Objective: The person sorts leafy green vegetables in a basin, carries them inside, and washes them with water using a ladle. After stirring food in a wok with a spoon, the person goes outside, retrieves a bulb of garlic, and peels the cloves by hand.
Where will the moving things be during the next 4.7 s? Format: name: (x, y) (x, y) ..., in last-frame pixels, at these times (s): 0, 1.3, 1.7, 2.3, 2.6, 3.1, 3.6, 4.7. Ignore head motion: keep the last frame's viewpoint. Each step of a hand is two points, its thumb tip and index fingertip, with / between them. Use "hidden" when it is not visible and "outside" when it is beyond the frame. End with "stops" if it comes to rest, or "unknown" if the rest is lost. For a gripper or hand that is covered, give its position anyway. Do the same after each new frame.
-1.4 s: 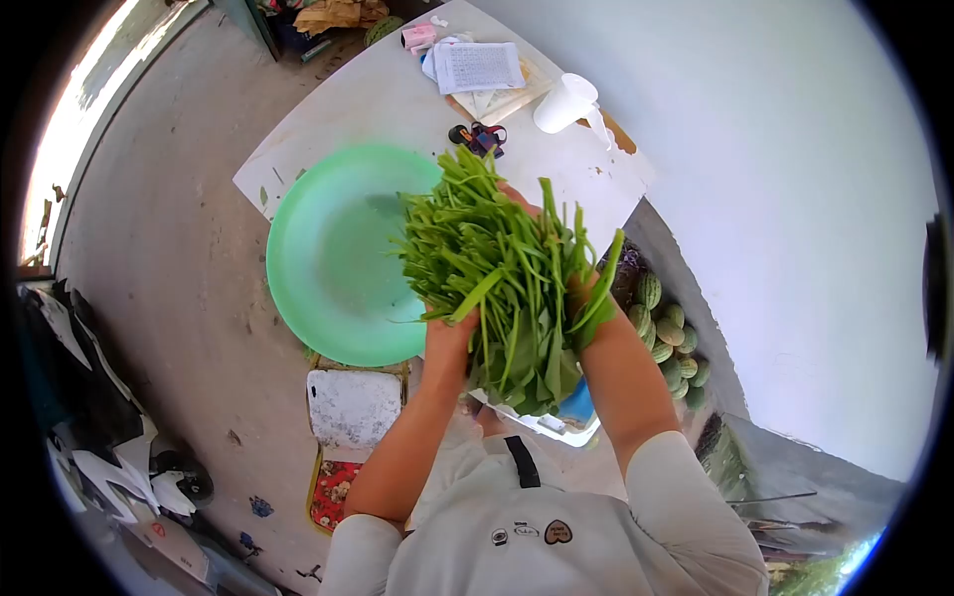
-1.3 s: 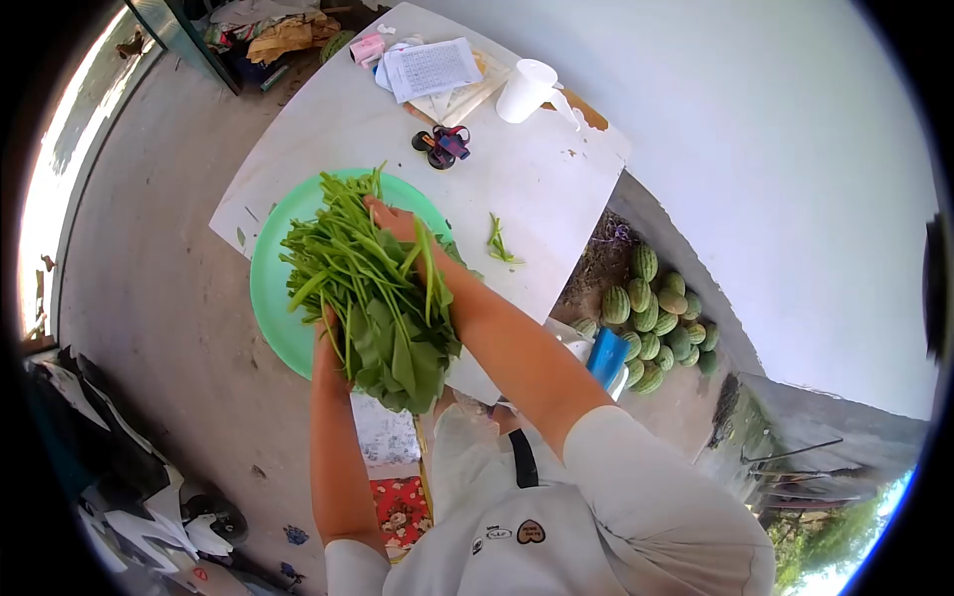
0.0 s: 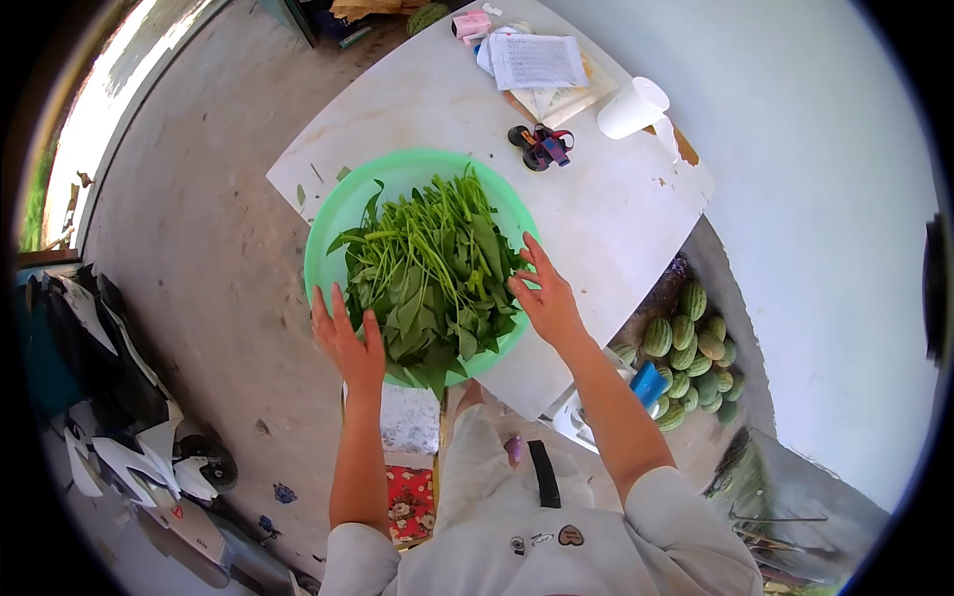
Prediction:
bunch of leafy greens: (429, 280) outside outside outside outside outside (342, 538) (331, 521)
green plastic basin: (422, 268) outside outside outside outside (358, 592) (338, 536) (329, 518)
thin leafy stem: hidden hidden hidden hidden outside (399, 576) (461, 348) (458, 352)
broad green leaf with stalk: hidden (442, 230) (442, 230) (442, 230) (442, 230) (442, 230) (442, 230) (409, 243)
left hand: (374, 315)/(338, 289) outside outside outside outside outside outside/(395, 587) (399, 588)/(385, 580)
right hand: (521, 280)/(536, 243) outside outside outside outside (418, 592)/(413, 585) (462, 317)/(473, 310) (427, 278)/(431, 276)

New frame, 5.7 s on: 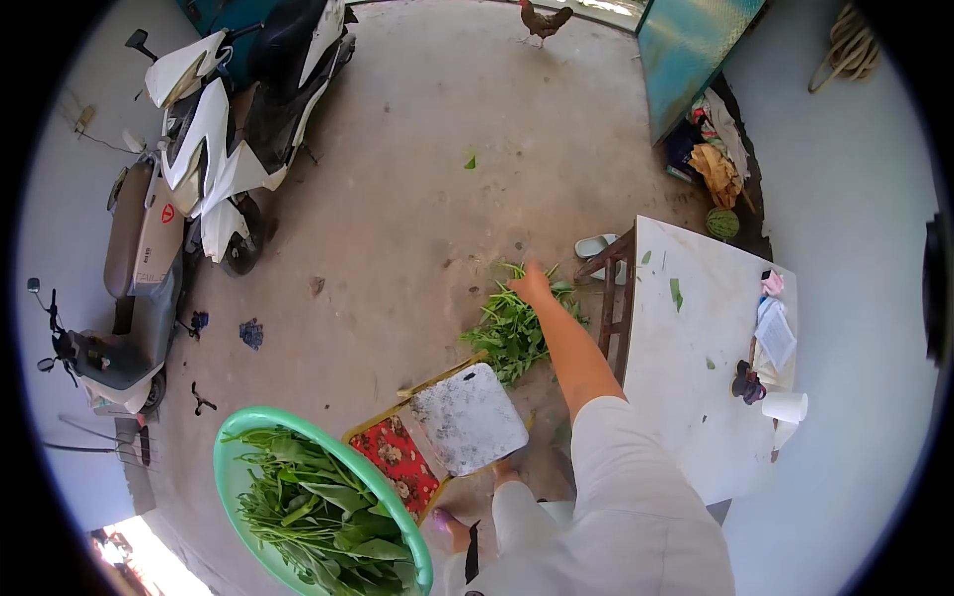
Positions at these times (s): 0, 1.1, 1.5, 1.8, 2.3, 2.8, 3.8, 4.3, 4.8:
bunch of leafy greens: (320, 511) (328, 555) (310, 589) outside outside outside outside outside outside
green plastic basin: (322, 507) (330, 552) (312, 587) outside outside outside outside hidden outside
broad green leaf with stalk: (471, 162) (429, 260) (429, 260) (429, 260) hidden hidden hidden hidden hidden
left hand: outside/(372, 595) outside outside outside outside outside unknown
right hand: (513, 291)/(537, 264) (524, 434)/(531, 436) (515, 487)/(525, 493) (467, 534)/(475, 537) (338, 576)/(340, 570) outside outside outside outside

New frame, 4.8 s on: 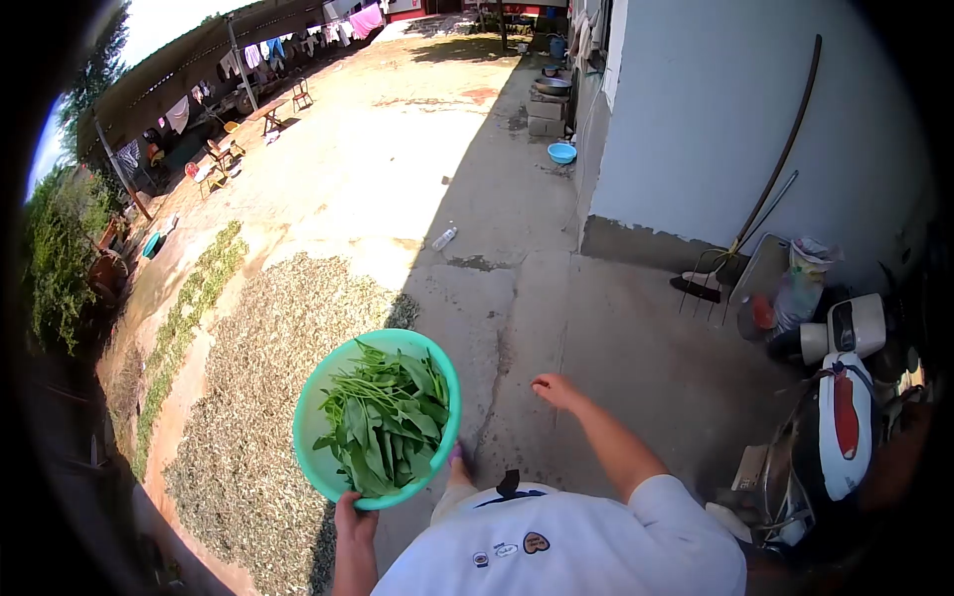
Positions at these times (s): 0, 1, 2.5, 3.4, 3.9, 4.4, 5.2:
bunch of leafy greens: (382, 417) (435, 150) (471, 64) (527, 54) (554, 55) (586, 60) (631, 78)
green plastic basin: (376, 419) (434, 150) (470, 64) (527, 54) (554, 55) (587, 61) (632, 78)
left hand: (356, 491)/(355, 475) (418, 150)/(420, 153) (462, 58)/(462, 61) (513, 44)/(515, 46) (541, 45)/(543, 47) (576, 49)/(578, 51) (627, 60)/(627, 64)
right hand: (537, 391)/(536, 387) (500, 139)/(500, 141) (522, 91)/(525, 94) (536, 72)/(533, 72) (563, 52)/(561, 56) (584, 55)/(583, 57) (622, 68)/(621, 69)

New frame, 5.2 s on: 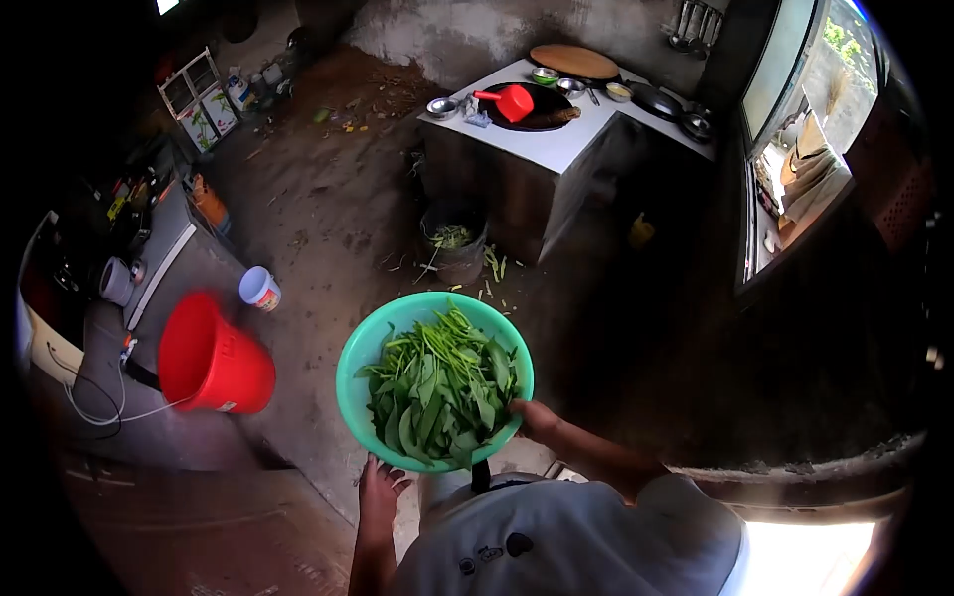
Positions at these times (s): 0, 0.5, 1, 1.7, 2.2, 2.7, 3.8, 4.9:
bunch of leafy greens: (441, 384) (533, 196) (554, 152) (555, 144) (555, 144) (555, 144) (555, 144) hidden
green plastic basin: (434, 381) (532, 194) (550, 150) (551, 144) (551, 144) (551, 144) (551, 144) hidden
red plastic ladle: (513, 103) (513, 103) (513, 103) (513, 103) (513, 103) (513, 103) (452, 106) (218, 257)
left hand: (370, 458)/(384, 450) (439, 193)/(444, 195) (532, 134)/(531, 131) (555, 127)/(563, 124) (556, 125)/(557, 125) (504, 95)/(502, 86) (454, 115)/(469, 119) (170, 300)/(176, 312)
right hand: (509, 402)/(504, 410) (560, 217)/(556, 222) (590, 156)/(586, 165) (559, 131)/(563, 132) (565, 121)/(565, 124) (621, 153)/(633, 163) (525, 108)/(523, 117) (224, 248)/(226, 250)

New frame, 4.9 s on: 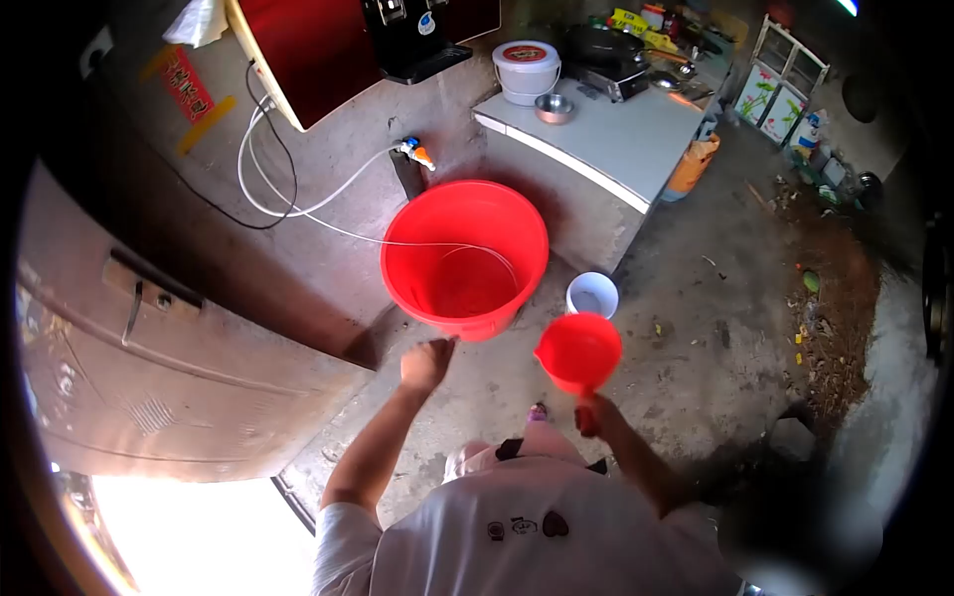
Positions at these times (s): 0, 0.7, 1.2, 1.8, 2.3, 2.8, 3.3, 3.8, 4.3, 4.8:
red plastic ladle: (578, 353) (483, 224) (447, 192) (447, 188) (448, 193) (446, 181) (446, 181) (443, 186) (446, 189) (450, 192)
left hand: (452, 342)/(439, 354) (419, 163)/(423, 137) (427, 160)/(424, 153) (428, 151)/(412, 156) (359, 303)/(354, 324) (365, 293)/(361, 296) (365, 291)/(361, 297) (375, 285)/(370, 292) (387, 283)/(384, 290) (394, 290)/(389, 295)
right hand: (578, 402)/(576, 404) (480, 244)/(485, 248) (451, 209)/(453, 215) (449, 208)/(449, 213) (445, 213)/(447, 219) (442, 206)/(444, 210) (446, 203)/(447, 208) (450, 205)/(451, 211) (455, 207)/(456, 212) (459, 209)/(460, 214)

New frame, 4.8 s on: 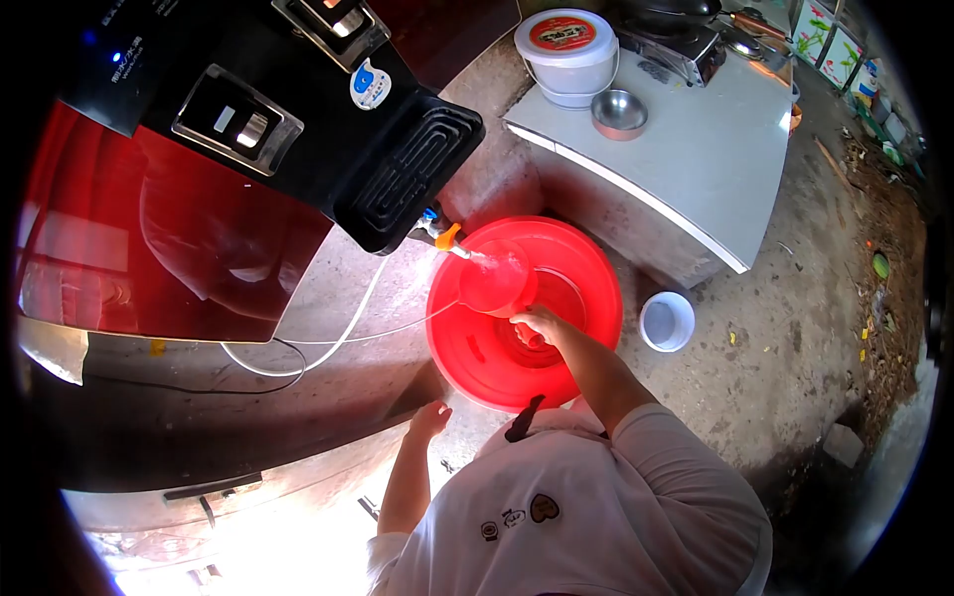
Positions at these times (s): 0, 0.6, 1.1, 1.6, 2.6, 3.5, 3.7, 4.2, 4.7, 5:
red plastic ladle: (496, 280) (498, 275) (501, 269) (503, 268) (499, 272) (497, 272) (497, 270) (495, 271) (551, 382) (602, 545)
orange tap handle: (447, 235) (447, 235) (452, 233) (453, 233) (453, 233) (452, 235) (451, 236) (449, 246) (450, 255) hidden
left hand: (450, 411)/(445, 412) (446, 341)/(442, 338) (453, 239)/(447, 231) (454, 238)/(452, 230) (452, 241)/(454, 231) (447, 246)/(454, 227) (447, 247)/(456, 227) (443, 276)/(460, 252) (467, 376)/(467, 363) (535, 441)/(511, 442)
right hand: (512, 319)/(514, 323) (514, 314)/(517, 316) (517, 311)/(518, 312) (520, 309)/(520, 311) (517, 317)/(518, 317) (519, 316)/(521, 317) (518, 315)/(521, 316) (526, 321)/(526, 318) (554, 449)/(558, 425) (554, 576)/(567, 558)

